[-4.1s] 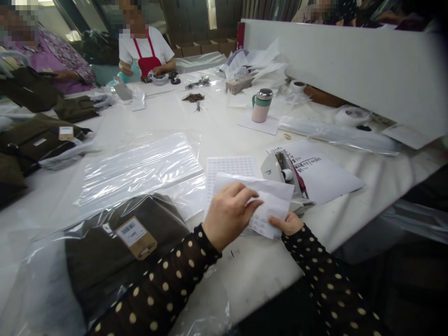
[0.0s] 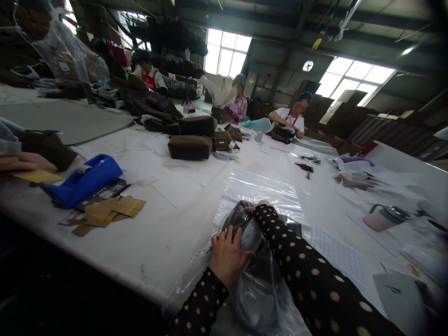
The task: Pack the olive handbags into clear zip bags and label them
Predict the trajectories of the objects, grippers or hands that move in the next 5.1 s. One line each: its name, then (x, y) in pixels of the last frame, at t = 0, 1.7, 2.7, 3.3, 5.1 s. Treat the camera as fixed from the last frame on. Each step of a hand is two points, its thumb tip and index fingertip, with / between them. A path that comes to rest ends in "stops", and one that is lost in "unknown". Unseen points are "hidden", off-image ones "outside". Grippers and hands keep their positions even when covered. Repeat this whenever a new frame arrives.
olive handbag in clear zip bag: (252, 247) (255, 313) (296, 312) (271, 264) (267, 244)
left hand: (250, 252)/(240, 229) (439, 205)/(436, 213) (275, 302)/(270, 280) (234, 149)/(238, 159) (269, 266)/(271, 252)
right hand: (245, 208)/(254, 209) outside (447, 257)/(435, 256) (407, 200)/(408, 202) (255, 329)/outside

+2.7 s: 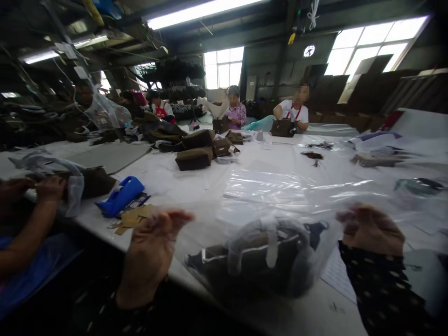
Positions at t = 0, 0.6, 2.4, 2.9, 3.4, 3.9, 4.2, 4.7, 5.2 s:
olive handbag in clear zip bag: (255, 264) (249, 238) (264, 228) (265, 223) (264, 220) (264, 223) (264, 223) (265, 224) (258, 221)
left hand: (174, 216)/(185, 215) (190, 153)/(195, 160) (253, 243)/(255, 231) (260, 242)/(256, 223) (257, 241)/(255, 223) (257, 239)/(250, 221) (257, 238)/(248, 221) (253, 240)/(245, 223) (249, 243)/(240, 225)
right hand: (362, 203)/(364, 206) (353, 165)/(349, 167) (245, 294)/(239, 315) outside unknown

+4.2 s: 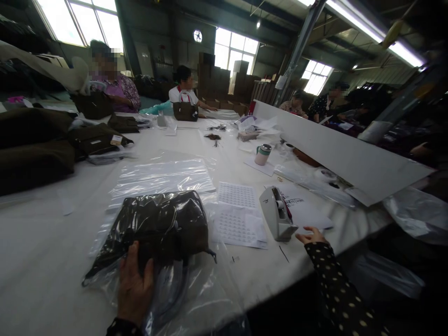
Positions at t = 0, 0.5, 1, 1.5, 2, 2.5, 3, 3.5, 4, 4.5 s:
olive handbag in clear zip bag: (160, 233) (158, 237) (148, 238) (149, 244) (157, 244) (135, 267) (143, 257) (142, 254) (128, 263) (142, 265)
left hand: (151, 260)/(134, 245) (146, 266)/(126, 252) (141, 272)/(116, 260) (134, 281)/(130, 262) outside outside (129, 274)/(129, 277) (137, 308)/(131, 280) (144, 302)/(119, 279) (149, 299)/(136, 273)
right hand: (297, 238)/(305, 236) (249, 235)/(251, 220) (137, 258)/(134, 244) (207, 244)/(197, 248) (212, 266)/(206, 265) (164, 282)/(179, 258) (163, 280)/(180, 255) (162, 272)/(185, 250) (109, 302)/(132, 292) (139, 247)/(152, 228)

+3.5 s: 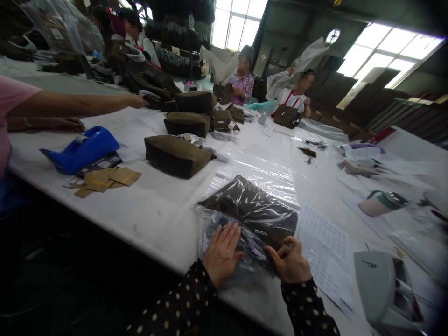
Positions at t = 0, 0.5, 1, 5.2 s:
olive handbag in clear zip bag: (252, 219) (245, 219) (242, 225) hidden
olive handbag: (176, 155) (176, 155) (176, 155) (209, 214)
left hand: (243, 253)/(244, 232) (238, 252)/(232, 224) (240, 252)/(237, 228) (199, 175)/(198, 179)
right hand: (266, 245)/(281, 241) (241, 237)/(249, 242) (244, 212)/(255, 204) unknown

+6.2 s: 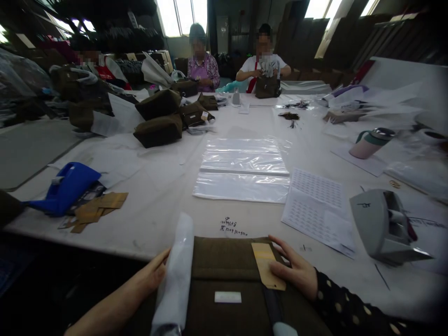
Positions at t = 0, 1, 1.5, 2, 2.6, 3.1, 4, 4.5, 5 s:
olive handbag: (231, 285) (244, 220) (243, 220) (243, 219) (243, 220) (236, 217) (239, 220) (235, 210) (235, 210)
clear zip bag: (242, 186) (242, 186) (242, 186) (242, 186) (242, 186) (242, 186) (242, 186) (244, 181) (244, 174)
left hand: (161, 253)/(177, 244) (209, 232)/(186, 202) (210, 232)/(209, 210) (210, 232)/(206, 210) (222, 217)/(223, 200) (234, 212)/(234, 193) (245, 176)/(243, 183) (221, 185)/(219, 182) (222, 177)/(223, 168)
right hand: (272, 257)/(269, 235) (275, 204)/(280, 202) (282, 209)/(276, 214) (290, 210)/(280, 205) (260, 200)/(261, 194) (245, 206)/(249, 187) (245, 206)/(251, 186) (260, 188)/(258, 188) (263, 175)/(262, 182)

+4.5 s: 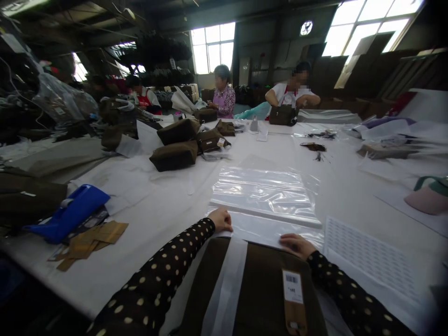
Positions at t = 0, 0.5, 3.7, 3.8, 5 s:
clear zip bag: (262, 229) (263, 222) hidden hidden outside
left hand: (233, 230)/(230, 224) (234, 223)/(236, 210) (18, 286)/(81, 244) (3, 320)/(91, 256) unknown
right hand: (284, 244)/(280, 241) (287, 226)/(287, 234) unknown

